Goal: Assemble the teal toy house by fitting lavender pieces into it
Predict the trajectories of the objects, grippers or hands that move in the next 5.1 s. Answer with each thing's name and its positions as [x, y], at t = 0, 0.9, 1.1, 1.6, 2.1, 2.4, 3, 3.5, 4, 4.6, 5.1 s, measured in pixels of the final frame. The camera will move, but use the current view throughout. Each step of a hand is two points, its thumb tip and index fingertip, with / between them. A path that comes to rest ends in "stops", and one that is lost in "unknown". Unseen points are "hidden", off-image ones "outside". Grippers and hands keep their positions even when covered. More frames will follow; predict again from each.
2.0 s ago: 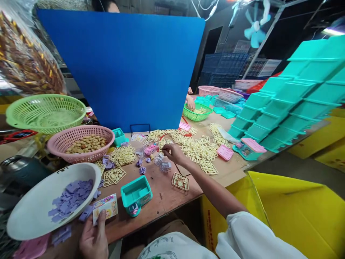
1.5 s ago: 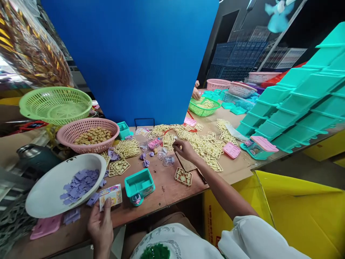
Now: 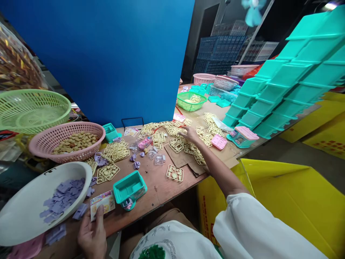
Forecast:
colourful sticker sheet: [102, 204] [104, 203] [104, 203] [103, 204] [102, 208] [102, 207] [100, 215] [104, 206] [99, 199] [96, 197] [106, 201]
left hand: [101, 205]/[97, 203] [102, 205]/[101, 205] [102, 205]/[101, 204] [101, 207]/[104, 206] [98, 209]/[102, 208] [98, 209]/[103, 207] [104, 217]/[104, 217] [98, 211]/[101, 213] [96, 204]/[101, 204] [90, 207]/[98, 202] [103, 202]/[96, 197]
right hand: [178, 129]/[181, 129] [189, 132]/[188, 128] [182, 132]/[181, 129] [167, 140]/[165, 139] [157, 147]/[154, 147] [152, 151]/[150, 151] [105, 218]/[106, 213] [130, 182]/[128, 185] [121, 153]/[121, 155] [118, 149]/[123, 153] [121, 161]/[128, 159]

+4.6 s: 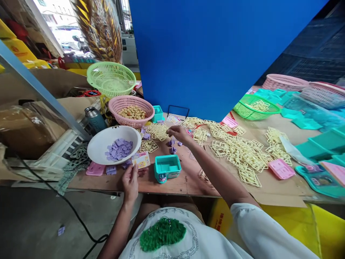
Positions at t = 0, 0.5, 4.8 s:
colourful sticker sheet: [141, 160] [147, 166] hidden
left hand: [137, 164]/[140, 164] [145, 166]/[141, 159] unknown
right hand: [164, 129]/[166, 135] [171, 140]/[173, 142] unknown

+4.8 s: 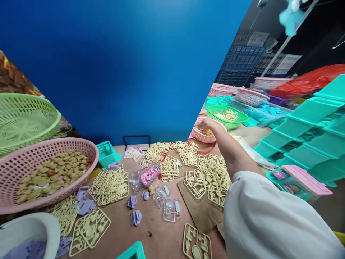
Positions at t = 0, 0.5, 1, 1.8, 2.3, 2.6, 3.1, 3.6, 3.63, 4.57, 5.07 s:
white paper sheets: hidden hidden [185, 140] [134, 158] stops

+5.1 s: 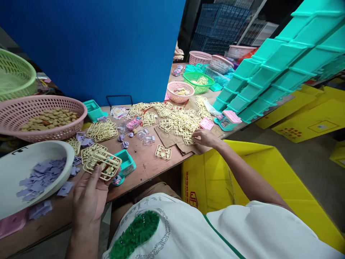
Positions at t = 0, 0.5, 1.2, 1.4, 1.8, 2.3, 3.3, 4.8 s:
bunch of cream plastic part frames: [101, 162] [103, 162] [120, 161] [116, 161] [108, 166] [107, 162] [99, 157] [116, 160]
left hand: [105, 164]/[104, 161] [108, 165]/[108, 163] [118, 165]/[121, 157] [112, 167]/[115, 160] [106, 168]/[108, 163] [108, 167]/[103, 164] [90, 167]/[88, 164] [108, 167]/[112, 161]
right hand: [190, 140]/[190, 140] [200, 130]/[199, 132] [139, 154]/[122, 157] [131, 150]/[122, 145] [127, 143]/[132, 141] [111, 171]/[121, 159] [110, 146]/[120, 144] [117, 161]/[114, 158]

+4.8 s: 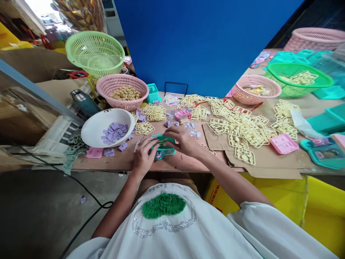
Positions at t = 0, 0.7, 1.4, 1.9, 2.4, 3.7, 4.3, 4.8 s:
teal toy house: [164, 147] [162, 147] [162, 147] [162, 147] [162, 147] [164, 147] [173, 141] [167, 146]
colourful sticker sheet: [137, 146] [144, 145] [142, 146] [156, 139] [161, 139] hidden hidden hidden
small packet of yellow parts: hidden hidden hidden hidden hidden [255, 87] [233, 95] [163, 130]
left hand: [157, 144]/[160, 140] [143, 145]/[140, 142] [144, 143]/[143, 144] [154, 139]/[153, 136] [158, 140]/[159, 140] [160, 143]/[160, 144] [175, 133]/[176, 131] [169, 132]/[165, 129]
right hand: [165, 142]/[163, 138] [164, 139]/[160, 139] [154, 145]/[150, 143] [165, 132]/[163, 136] [168, 136]/[165, 140] [259, 75]/[262, 75] [239, 82]/[228, 79] [168, 128]/[169, 129]

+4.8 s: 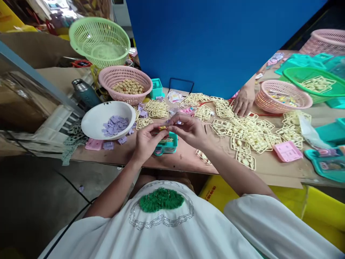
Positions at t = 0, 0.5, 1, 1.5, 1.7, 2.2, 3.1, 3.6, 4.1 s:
small packet of yellow parts: [163, 128] [165, 135] hidden hidden hidden hidden hidden hidden hidden
pink toy roof lid: [288, 151] [288, 151] [288, 151] [288, 151] [288, 151] [288, 151] [247, 136] [181, 142] [168, 133]
left hand: [169, 130]/[166, 127] [166, 147]/[162, 139] [165, 147]/[159, 132] [161, 156]/[152, 129] [162, 154]/[154, 128] [158, 150]/[146, 130] [179, 157]/[182, 144] [176, 156]/[185, 148] [155, 138]/[154, 128]
right hand: [169, 127]/[170, 128] [166, 131]/[166, 136] [172, 135]/[167, 139] [176, 146]/[175, 129] [170, 149]/[170, 128] [185, 144]/[190, 123] [275, 138]/[266, 131] [184, 147]/[176, 132] [161, 145]/[164, 123]

